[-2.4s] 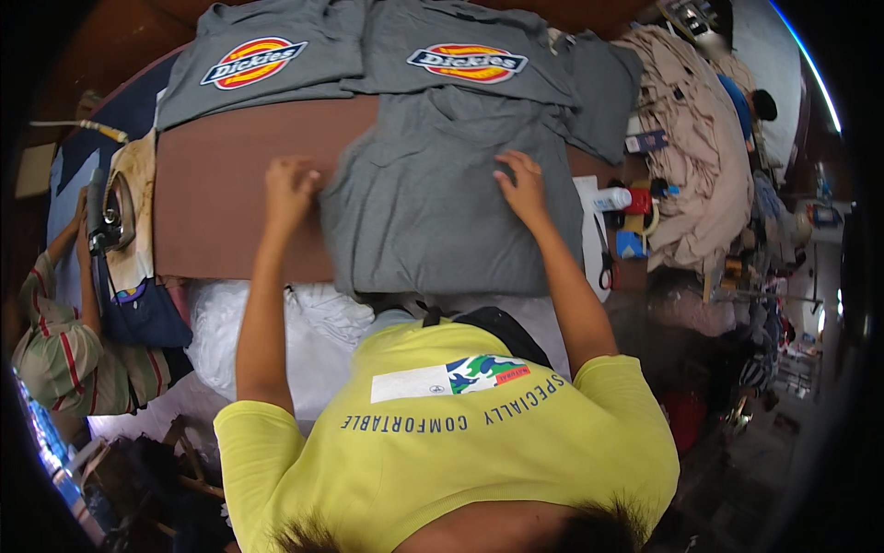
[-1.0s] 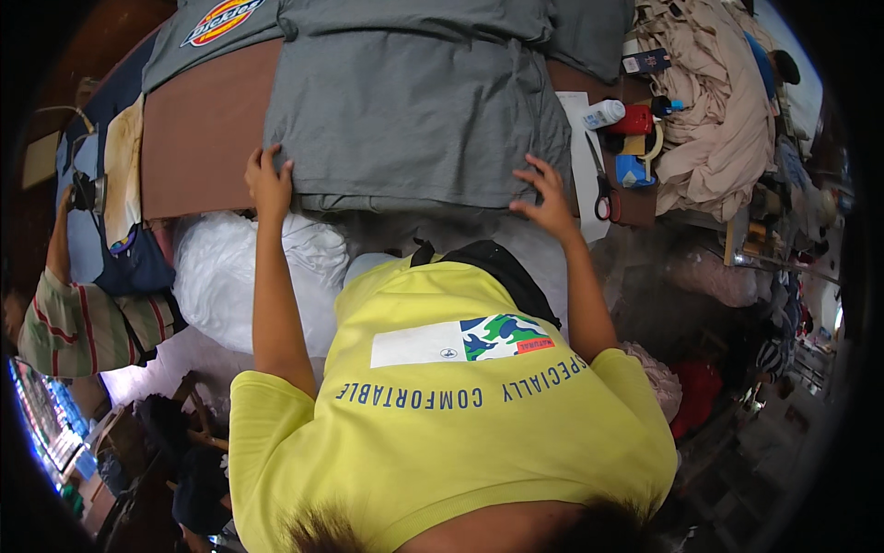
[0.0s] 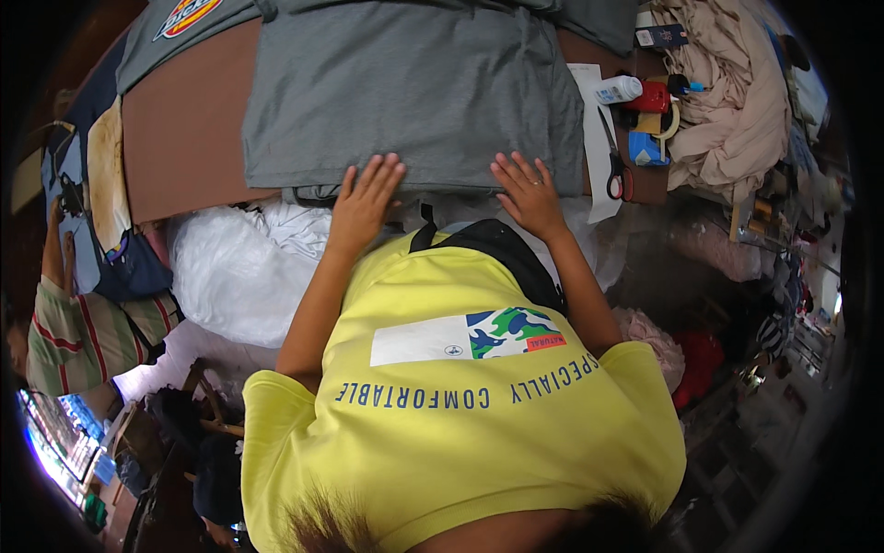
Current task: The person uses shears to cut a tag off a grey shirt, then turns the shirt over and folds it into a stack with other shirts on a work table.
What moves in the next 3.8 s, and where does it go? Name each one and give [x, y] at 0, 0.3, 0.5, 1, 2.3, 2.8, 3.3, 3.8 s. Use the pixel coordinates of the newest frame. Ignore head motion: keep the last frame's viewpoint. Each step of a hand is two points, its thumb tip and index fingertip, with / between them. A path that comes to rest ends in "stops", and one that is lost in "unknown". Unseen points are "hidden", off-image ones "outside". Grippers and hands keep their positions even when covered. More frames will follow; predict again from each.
black-handled shears: [615, 158] [615, 158] [615, 158] [615, 158] [613, 156] [601, 159] [478, 143] [473, 139]
left hand: [395, 202]/[396, 164] [319, 197]/[290, 168] [338, 196]/[313, 168] [474, 202]/[500, 178] [339, 118]/[336, 110] [405, 111]/[397, 109] [425, 123]/[420, 114] [429, 124]/[422, 114]
right hand: [504, 195]/[496, 167] [523, 198]/[519, 170] [536, 201]/[531, 175] [547, 207]/[545, 189] [612, 179]/[623, 164] [589, 173]/[596, 146] [479, 186]/[491, 140] [475, 184]/[484, 137]

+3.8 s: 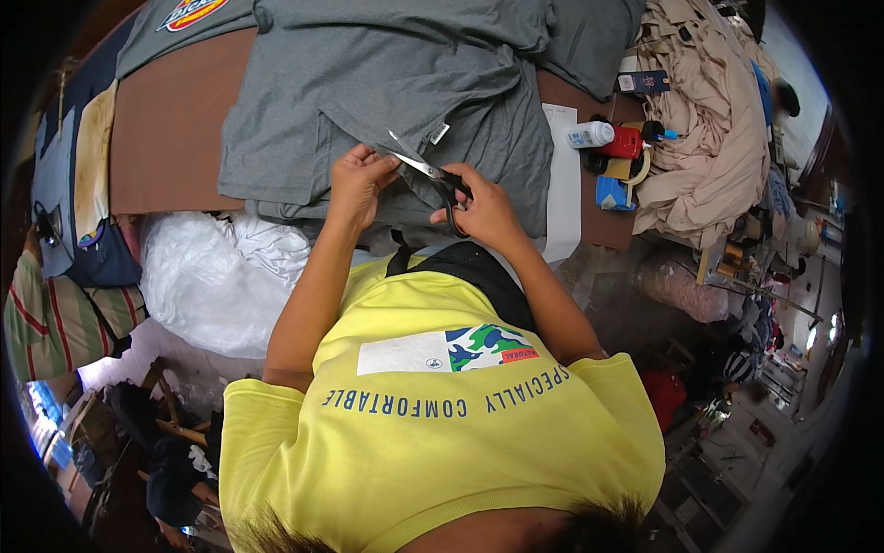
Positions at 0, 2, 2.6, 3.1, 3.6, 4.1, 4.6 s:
black-handled shears: [437, 176] [431, 171] [430, 166] [434, 173] [424, 164] [450, 165] [424, 112]
left hand: [396, 157]/[391, 146] [392, 156]/[385, 143] [396, 159]/[390, 148] [393, 157]/[387, 152] [381, 155]/[376, 146] [385, 153]/[375, 148] [391, 162]/[377, 159]
right hand: [434, 219]/[449, 173] [431, 217]/[445, 170] [427, 214]/[443, 160] [434, 212]/[446, 173] [424, 209]/[439, 157] [441, 192]/[452, 164] [416, 143]/[427, 117]

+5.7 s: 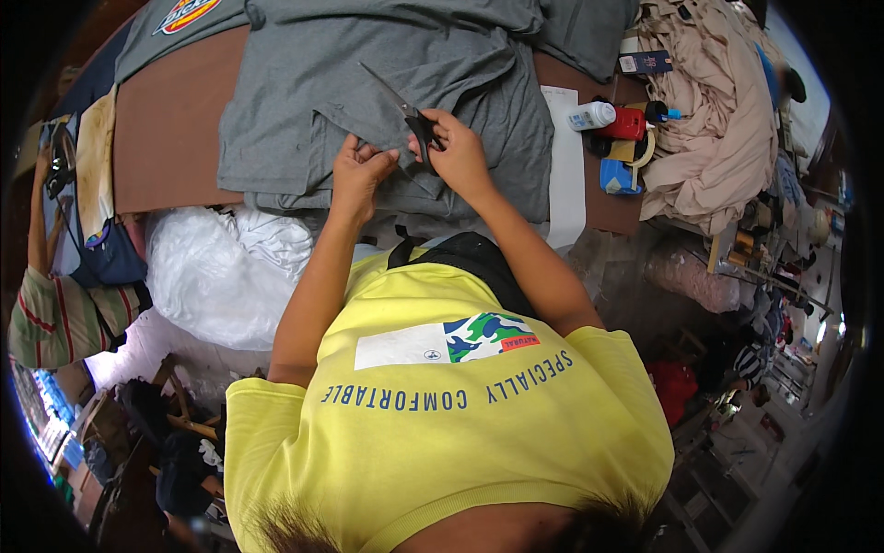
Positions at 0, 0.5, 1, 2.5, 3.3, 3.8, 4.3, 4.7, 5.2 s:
grey T-shirt: [387, 101] [385, 101] [385, 100] [387, 101] [367, 96] [388, 112] [386, 109] [384, 91] [390, 92]
black-handled shears: [412, 115] [409, 119] [420, 114] [471, 162] [580, 185] stops
left hand: [394, 152]/[380, 132] [396, 154]/[383, 125] [399, 153]/[386, 128] [404, 152]/[389, 128] [468, 185]/[465, 178] [278, 221]/[261, 199] [261, 159]/[254, 154] [263, 141]/[259, 133] [339, 197]/[334, 161]
right hand: [415, 142]/[420, 116] [424, 147]/[425, 117] [431, 144]/[433, 114] [462, 195]/[483, 161] [505, 181]/[499, 155] [550, 202]/[554, 185] [518, 201]/[517, 189] [544, 133]/[551, 120] [430, 197]/[426, 165]

